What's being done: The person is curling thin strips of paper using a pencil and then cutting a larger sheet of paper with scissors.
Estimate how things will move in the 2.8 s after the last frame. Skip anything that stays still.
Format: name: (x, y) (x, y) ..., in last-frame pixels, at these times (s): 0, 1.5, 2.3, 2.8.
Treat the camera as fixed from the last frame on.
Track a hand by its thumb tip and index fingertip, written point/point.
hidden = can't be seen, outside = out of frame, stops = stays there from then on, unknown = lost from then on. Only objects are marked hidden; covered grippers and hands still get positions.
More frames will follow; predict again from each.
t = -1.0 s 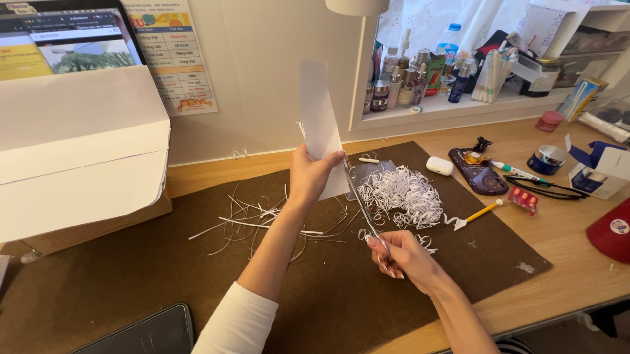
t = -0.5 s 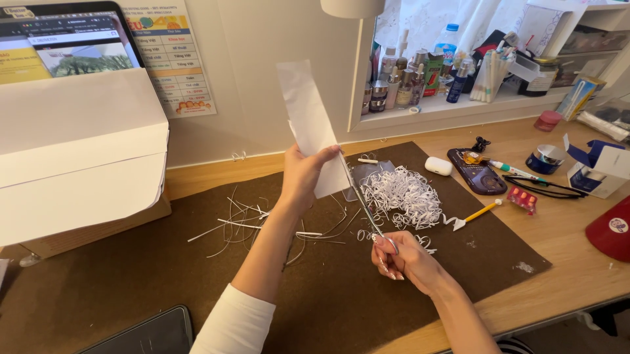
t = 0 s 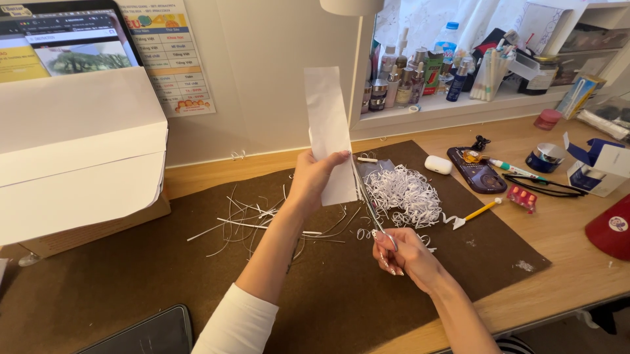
white paper sheet: (330, 134) (345, 142) (346, 143) (354, 149)
left hand: (347, 153)/(341, 152) (370, 161)/(359, 162) (372, 160)/(360, 164) (370, 168)/(374, 172)

